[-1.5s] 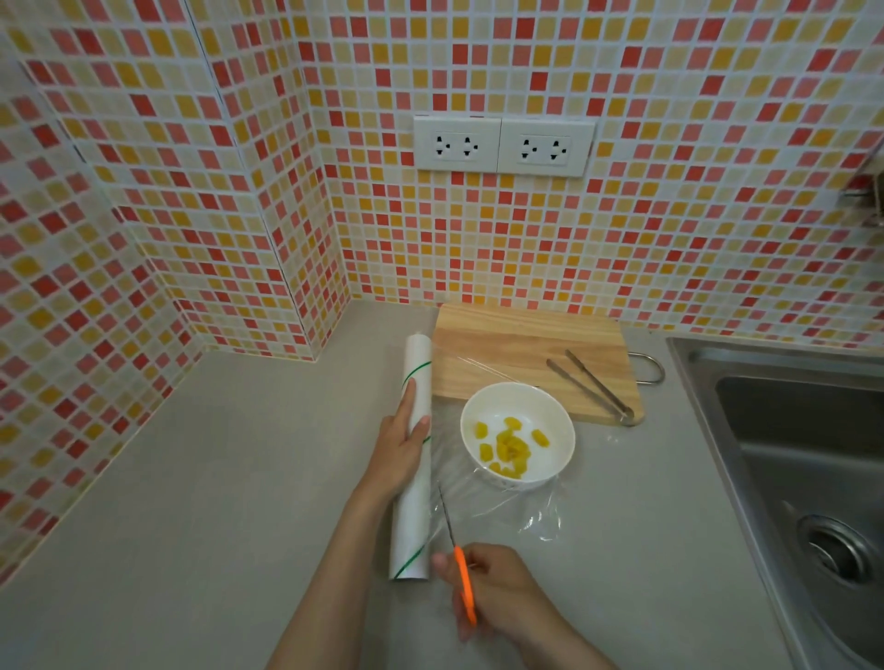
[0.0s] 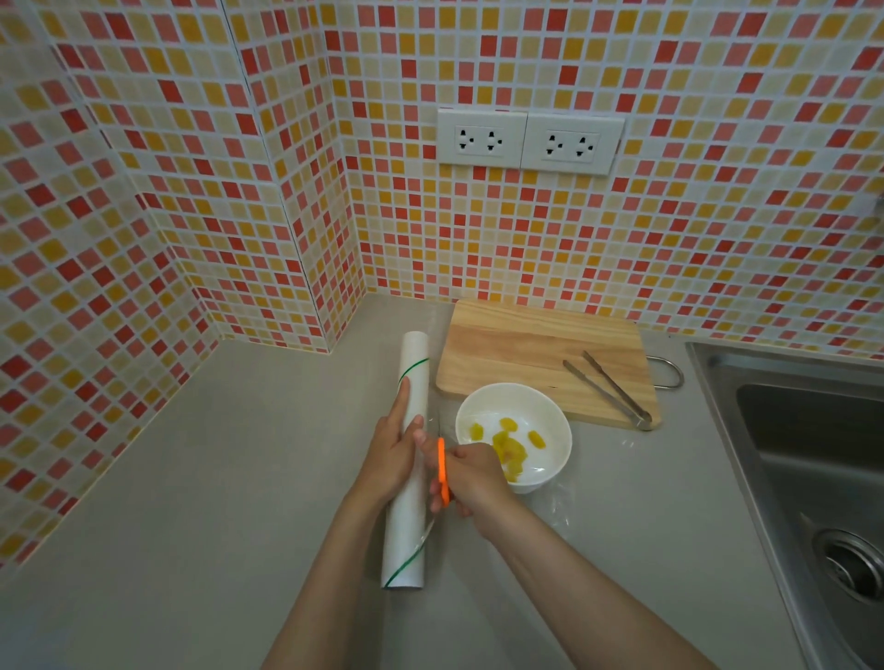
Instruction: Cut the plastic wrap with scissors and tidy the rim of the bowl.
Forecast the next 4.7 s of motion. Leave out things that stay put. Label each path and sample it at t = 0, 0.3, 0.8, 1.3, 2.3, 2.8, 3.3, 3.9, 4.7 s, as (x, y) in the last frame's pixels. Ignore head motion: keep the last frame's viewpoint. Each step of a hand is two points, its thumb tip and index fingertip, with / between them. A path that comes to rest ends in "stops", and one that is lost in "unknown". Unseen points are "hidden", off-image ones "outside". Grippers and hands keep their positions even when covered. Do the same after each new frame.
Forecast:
white plastic wrap roll with green stripes: (410, 455) (410, 455) (410, 455) (379, 462) (374, 479) (360, 477) stops
orange-handled scissors: (441, 449) (436, 421) (422, 390) (417, 363) (588, 416) (623, 487) (623, 487) (620, 491) (645, 458)
white bowl of yellow fruit pieces: (514, 437) (514, 437) (514, 437) (514, 437) (514, 437) (514, 437) (506, 419) (527, 423) (538, 429)
clear plastic wrap sheet: (508, 445) (508, 445) (508, 445) (508, 445) (508, 445) (508, 445) (511, 420) (530, 431) (541, 431)
left hand: (416, 415)/(404, 375) (420, 412)/(405, 376) (401, 417)/(387, 380) (389, 426)/(373, 385) (388, 452)/(359, 404) (424, 429)/(396, 394) (437, 392)/(466, 407) (466, 373)/(473, 398) (464, 382)/(466, 411)
right hand: (414, 430)/(433, 475) (412, 407)/(430, 450) (399, 375)/(415, 410) (395, 348)/(408, 393) (581, 435)/(583, 426) (635, 502)/(634, 501) (626, 502)/(637, 501) (616, 511)/(617, 496) (546, 381)/(530, 370)

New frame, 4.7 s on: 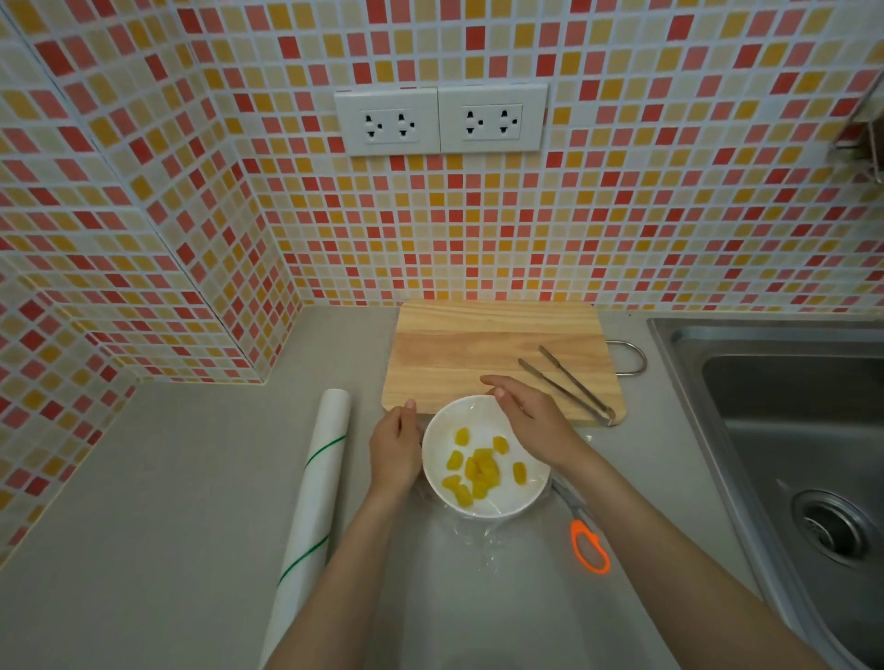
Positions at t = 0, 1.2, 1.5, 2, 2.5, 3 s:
white bowl of yellow fruit pieces: (486, 456) (472, 463) (470, 463) (473, 455) (471, 458) (474, 450)
left hand: (409, 402)/(414, 435) (406, 422)/(414, 415) (420, 507)/(400, 476) (386, 445)/(425, 415) (391, 444)/(409, 420) (410, 429)/(430, 412)
right hand: (497, 390)/(480, 379) (545, 404)/(504, 417) (543, 372)/(499, 375) (533, 398)/(489, 399) (545, 398)/(511, 396) (539, 406)/(497, 403)

